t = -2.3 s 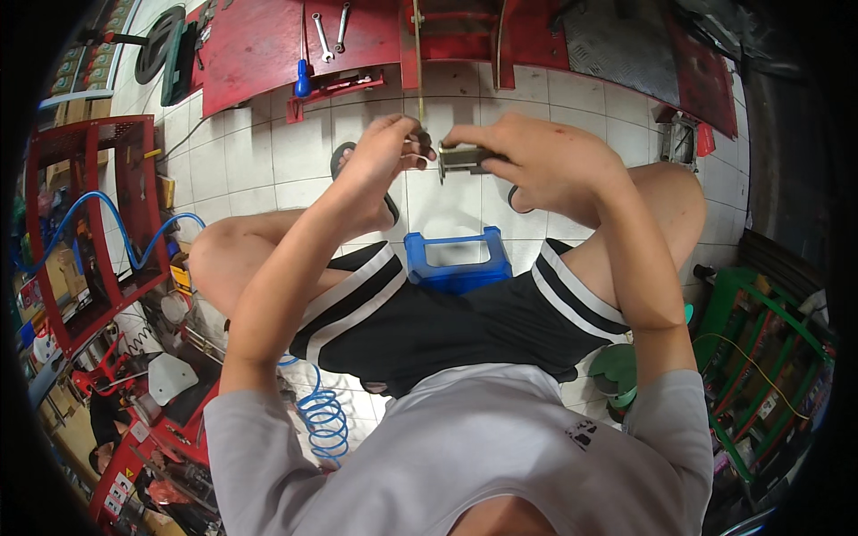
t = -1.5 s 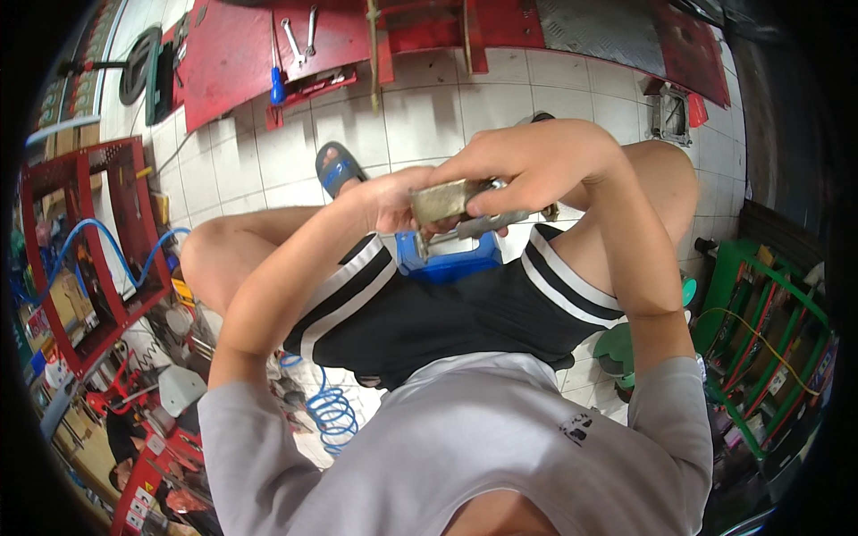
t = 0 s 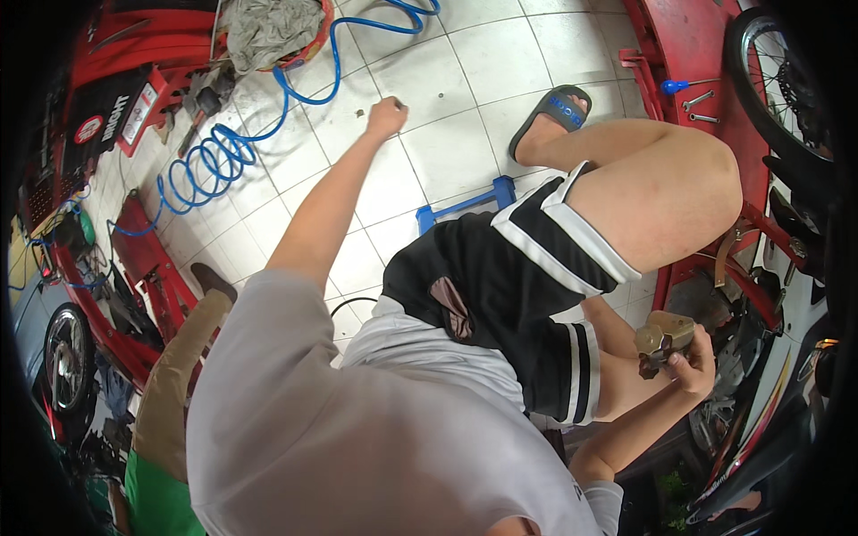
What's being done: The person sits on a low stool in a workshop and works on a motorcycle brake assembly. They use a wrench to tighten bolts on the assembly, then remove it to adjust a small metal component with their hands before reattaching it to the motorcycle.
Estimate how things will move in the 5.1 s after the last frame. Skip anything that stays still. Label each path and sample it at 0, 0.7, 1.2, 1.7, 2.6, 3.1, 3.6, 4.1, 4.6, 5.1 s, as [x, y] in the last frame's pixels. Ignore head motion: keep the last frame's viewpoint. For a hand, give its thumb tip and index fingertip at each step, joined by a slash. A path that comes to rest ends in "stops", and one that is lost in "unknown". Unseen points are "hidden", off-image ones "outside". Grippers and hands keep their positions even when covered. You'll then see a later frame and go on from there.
brass-coloured metal bracket assembly: [662, 340] [639, 367] [708, 371] [699, 393] [712, 374] [734, 338] [730, 321] [731, 329] [733, 317] [736, 347]
small silver T-shaped metal piece: hidden hidden hidden hidden [709, 367] [729, 330] [731, 317] hidden hidden hidden
left hand: [406, 108]/[399, 109] [448, 75]/[442, 75] [691, 333]/[684, 328] [678, 246]/[678, 238] [723, 345]/[714, 345] [736, 335]/[734, 322] [743, 313]/[732, 297] [748, 313]/[752, 308] [744, 314]/[748, 297] [741, 334]/[747, 334]
right hand: [672, 360]/[668, 332] [648, 383]/[655, 352] [726, 380]/[724, 363] [716, 401]/[719, 386] [721, 399]/[725, 386] [749, 350]/[751, 329] [749, 332]/[745, 311] [752, 332]/[744, 318] [752, 331]/[749, 312] [751, 345]/[749, 348]

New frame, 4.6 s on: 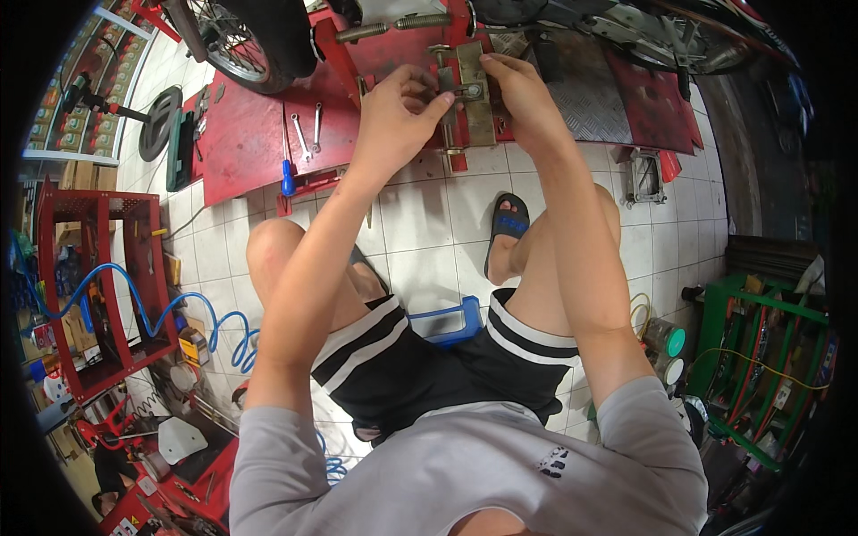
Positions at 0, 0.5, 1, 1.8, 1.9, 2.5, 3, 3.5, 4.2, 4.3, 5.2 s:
brass-coloured metal bracket assembly: [469, 102] [495, 99] [481, 95] [417, 130] [421, 139] [393, 85] [405, 83] [405, 76] [403, 87] [404, 84] [619, 89]
left hand: [448, 93]/[434, 83] [464, 102]/[465, 85] [445, 95]/[448, 78] [423, 98]/[429, 91] [413, 92]/[426, 91] [386, 75]/[397, 90] [407, 74]/[408, 82] [408, 79]/[404, 70] [399, 74]/[391, 80] [389, 68]/[388, 78] [487, 123]/[486, 124]
right hand: [485, 53]/[466, 60] [497, 53]/[489, 68] [483, 55]/[458, 58] [422, 83]/[407, 92] [417, 90]/[403, 97] [406, 120]/[408, 74] [434, 90]/[427, 76] [442, 73]/[423, 67] [428, 81]/[418, 73] [434, 79]/[423, 73] [650, 74]/[639, 59]

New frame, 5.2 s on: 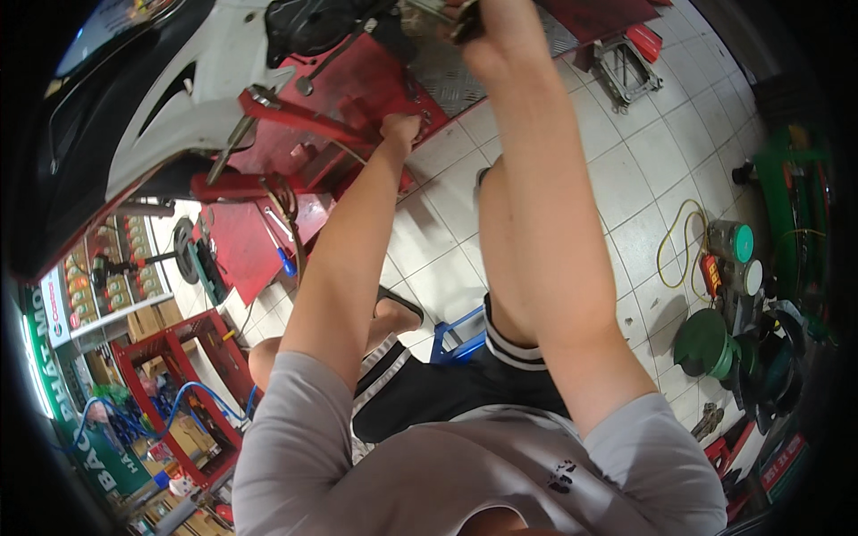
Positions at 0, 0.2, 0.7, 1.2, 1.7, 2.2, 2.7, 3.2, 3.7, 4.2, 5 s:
brass-coloured metal bracket assembly: [453, 16] [464, 11] [321, 83] [294, 153] [280, 166] [290, 173] [306, 172] [295, 167] [297, 174] [298, 178] [301, 185]
left hand: [420, 117]/[421, 118] [404, 116]/[408, 117] [255, 78]/[311, 59] [271, 171]/[282, 152] [291, 196]/[268, 169] [286, 184]/[276, 173] [287, 167]/[290, 173] [283, 170]/[277, 165] [275, 172]/[274, 173] [281, 176]/[276, 178] [275, 180]/[268, 179]
right hand: outside outside [350, 36]/[356, 55] [317, 107]/[333, 104] [287, 174]/[282, 160] [304, 181]/[297, 162] [304, 173]/[298, 157] [295, 162]/[291, 148] [294, 156]/[293, 151] [292, 162]/[290, 152] [291, 165]/[289, 158]

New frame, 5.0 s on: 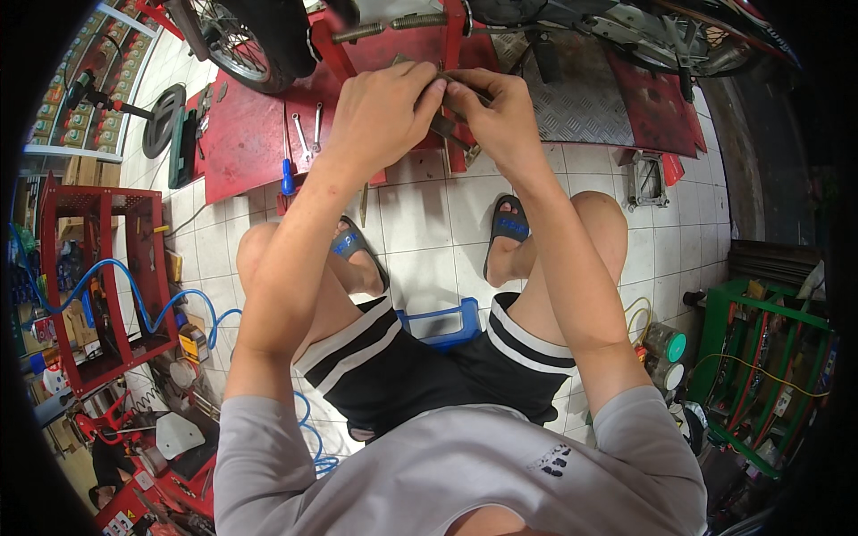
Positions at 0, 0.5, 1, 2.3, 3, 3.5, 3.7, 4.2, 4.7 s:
brass-coloured metal bracket assembly: [448, 110] [445, 108] [447, 112] [449, 118] [463, 124] [477, 153] [504, 151] [502, 122] [499, 112]
left hand: [439, 87]/[426, 81] [440, 95]/[435, 76] [441, 97]/[434, 78] [435, 102]/[436, 83] [449, 117]/[450, 93] [450, 147]/[453, 124] [470, 159]/[479, 131] [488, 111]/[479, 86] [492, 102]/[492, 77]

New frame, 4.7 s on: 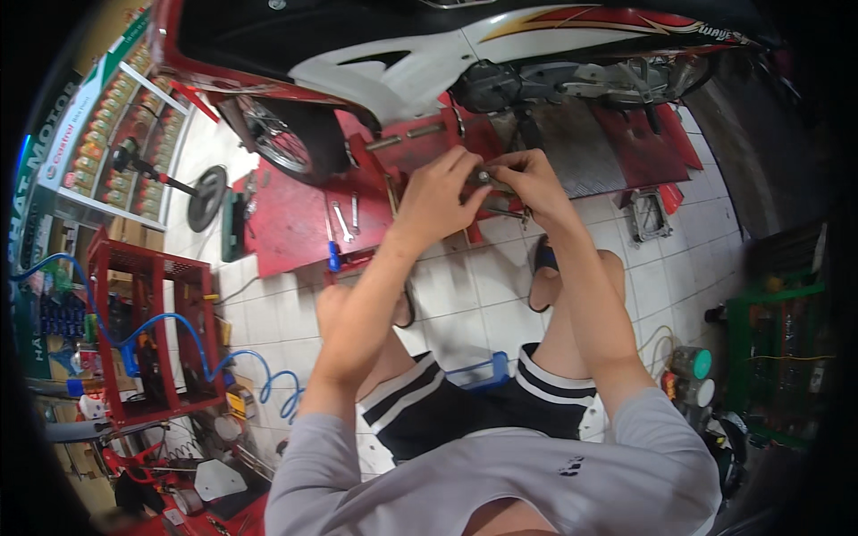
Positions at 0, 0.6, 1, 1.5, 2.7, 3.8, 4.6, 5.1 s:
brass-coloured metal bracket assembly: [491, 193] [498, 201] [500, 205] [498, 199] [602, 147] [546, 150] [523, 166] [480, 158]
left hand: [483, 188]/[480, 169] [486, 188]/[486, 171] [487, 189]/[489, 174] [476, 178]/[479, 164] [476, 162]/[481, 173] [513, 152]/[509, 147] [349, 229]/[350, 228] [396, 135]/[392, 124]
right hand: [493, 174]/[484, 172] [497, 178]/[487, 177] [500, 180]/[490, 177] [505, 175]/[498, 177] [625, 142]/[612, 142] [568, 136]/[571, 130] [541, 155]/[542, 150] [503, 148]/[493, 147]

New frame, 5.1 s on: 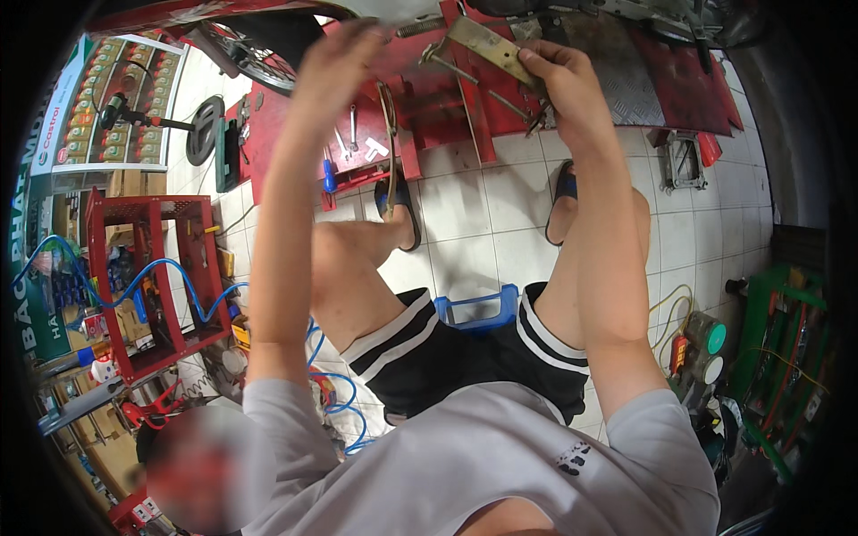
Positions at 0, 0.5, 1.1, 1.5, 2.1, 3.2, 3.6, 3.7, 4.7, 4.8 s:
brass-coloured metal bracket assembly: [489, 64] [508, 134] [500, 85] [519, 83] [514, 78] [518, 77] [531, 68] [544, 64] [543, 82] [533, 87]
left hand: [376, 38]/[375, 27] [458, 88]/[474, 71] [490, 87]/[475, 75] [485, 80]/[479, 63] [85, 218]/[93, 97] unknown
right hand: [519, 54]/[507, 52] [482, 93]/[479, 109] [513, 76]/[516, 105] [533, 61]/[527, 99] [524, 63]/[523, 101] [532, 63]/[532, 96] [548, 54]/[539, 89] [565, 51]/[547, 78] [573, 62]/[558, 107] [560, 65]/[552, 111]

